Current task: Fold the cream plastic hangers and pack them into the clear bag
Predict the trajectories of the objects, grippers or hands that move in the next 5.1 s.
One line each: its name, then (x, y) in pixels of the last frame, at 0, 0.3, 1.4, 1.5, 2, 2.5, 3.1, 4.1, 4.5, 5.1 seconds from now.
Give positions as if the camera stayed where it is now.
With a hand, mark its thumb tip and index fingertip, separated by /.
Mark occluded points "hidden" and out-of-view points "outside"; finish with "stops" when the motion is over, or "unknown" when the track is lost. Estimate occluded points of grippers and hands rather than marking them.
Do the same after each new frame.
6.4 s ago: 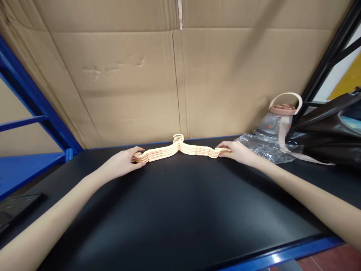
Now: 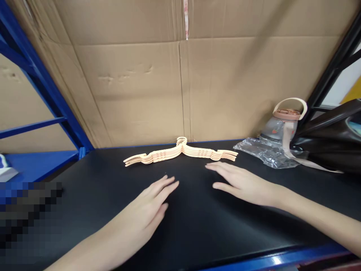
cream plastic folding hanger: hidden hidden hidden hidden (184, 136) (223, 169) (222, 170) (196, 188) (181, 199) (182, 193)
cream notched hanger tip: hidden hidden hidden hidden hidden hidden hidden (173, 180) (167, 180) (156, 180)
right hand: (215, 187)/(207, 168) (200, 184)/(195, 168) (202, 178)/(196, 166) (204, 163)/(199, 155) (214, 147)/(213, 149) (194, 186)/(186, 168) (191, 189)/(192, 188) (161, 222)/(158, 220) (212, 186)/(207, 181) (231, 205)/(226, 196)

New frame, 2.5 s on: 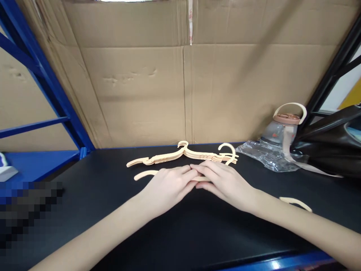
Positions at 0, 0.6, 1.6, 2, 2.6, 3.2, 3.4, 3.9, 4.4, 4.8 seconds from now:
cream plastic folding hanger: (226, 170) (224, 170) (198, 189) (184, 199) (184, 193) (171, 184) (160, 181) (151, 181) (187, 174) (194, 168)
cream notched hanger tip: hidden hidden (177, 179) (172, 179) (161, 179) stops
cream notched hanger tip: hidden hidden hidden hidden hidden hidden hidden (221, 171) (212, 177) (205, 181)
left hand: (196, 182)/(201, 180) (187, 186)/(185, 199) (182, 169)/(184, 168) (195, 177)/(197, 174) (228, 203)/(222, 203) (214, 199)/(216, 204) (203, 189)/(205, 194) (200, 187)/(202, 191) (222, 214)/(228, 215) (193, 172)/(183, 179)
right hand: (197, 186)/(189, 168) (194, 189)/(194, 188) (164, 221)/(161, 219) (215, 186)/(209, 181) (234, 206)/(228, 197) (228, 198)/(232, 201) (216, 189)/(222, 197) (208, 170)/(207, 174) (191, 178)/(184, 171) (201, 168)/(194, 170)

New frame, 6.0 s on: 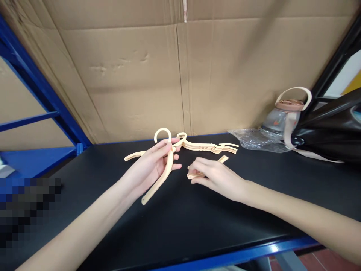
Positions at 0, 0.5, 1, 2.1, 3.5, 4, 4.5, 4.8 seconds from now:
cream plastic folding hanger: (170, 151) (192, 158) (190, 168) (186, 174) (188, 196) stops
cream plastic folding hanger: hidden hidden hidden hidden (184, 133) (155, 138) (152, 148) (146, 170)
left hand: (172, 146)/(179, 141) (194, 161)/(190, 159) (191, 161)/(200, 178) (179, 163)/(177, 170) (178, 158)/(177, 147) (175, 151)/(156, 130) (197, 162)/(203, 160) (194, 167)/(194, 171)
right hand: (193, 179)/(194, 179) (192, 166)/(189, 168) (196, 170)/(191, 154) (199, 160)/(197, 154) (212, 140)/(210, 141) (208, 153)/(210, 149) (210, 161)/(209, 163) (211, 167)/(206, 172)

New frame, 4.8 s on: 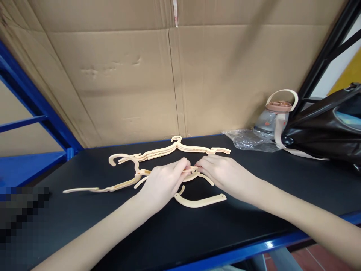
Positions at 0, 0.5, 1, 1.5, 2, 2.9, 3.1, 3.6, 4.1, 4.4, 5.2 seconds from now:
cream plastic folding hanger: (138, 175) (134, 175) (138, 177) (153, 169) (160, 168) (175, 186) (181, 167) (188, 175) (188, 182) (186, 183) (156, 153)
left hand: (186, 170)/(187, 174) (185, 172)/(186, 176) (190, 184)/(201, 178) (200, 197)/(211, 189) (203, 205)/(215, 196) (217, 229)/(226, 219) (221, 243)/(234, 233) (193, 186)/(187, 177) (192, 189)/(178, 198) (189, 189)/(170, 197) (158, 147)/(161, 147)
right hand: (203, 170)/(199, 174) (198, 164)/(206, 175) (195, 187)/(195, 187) (195, 194)/(192, 186) (199, 193)/(190, 185) (185, 186)/(174, 192) (190, 176)/(183, 182) (206, 163)/(193, 160) (197, 178)/(192, 174) (201, 176)/(197, 179) (182, 180)/(177, 196)

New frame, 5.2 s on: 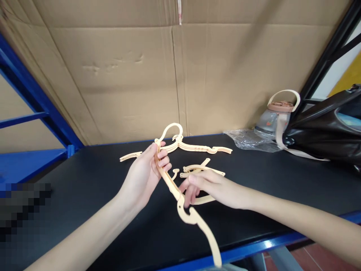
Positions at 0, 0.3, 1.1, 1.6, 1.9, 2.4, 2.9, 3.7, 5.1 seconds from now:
cream plastic folding hanger: (159, 151) (153, 144) (172, 200) (166, 214) (165, 224) (144, 205) (135, 196) (181, 171) (189, 173)
left hand: (161, 145)/(165, 144) (162, 150)/(159, 145) (191, 170)/(195, 170) (178, 175)/(178, 182) (176, 176)/(178, 182) (177, 156)/(177, 171) (173, 157)/(179, 166) (153, 142)/(149, 136) (177, 181)/(180, 185)
right hand: (186, 178)/(180, 194) (186, 181)/(186, 186) (196, 164)/(202, 174) (193, 173)/(200, 182) (195, 171)/(199, 182) (200, 156)/(196, 164) (202, 158)/(197, 154) (183, 188)/(184, 192) (194, 176)/(204, 187)

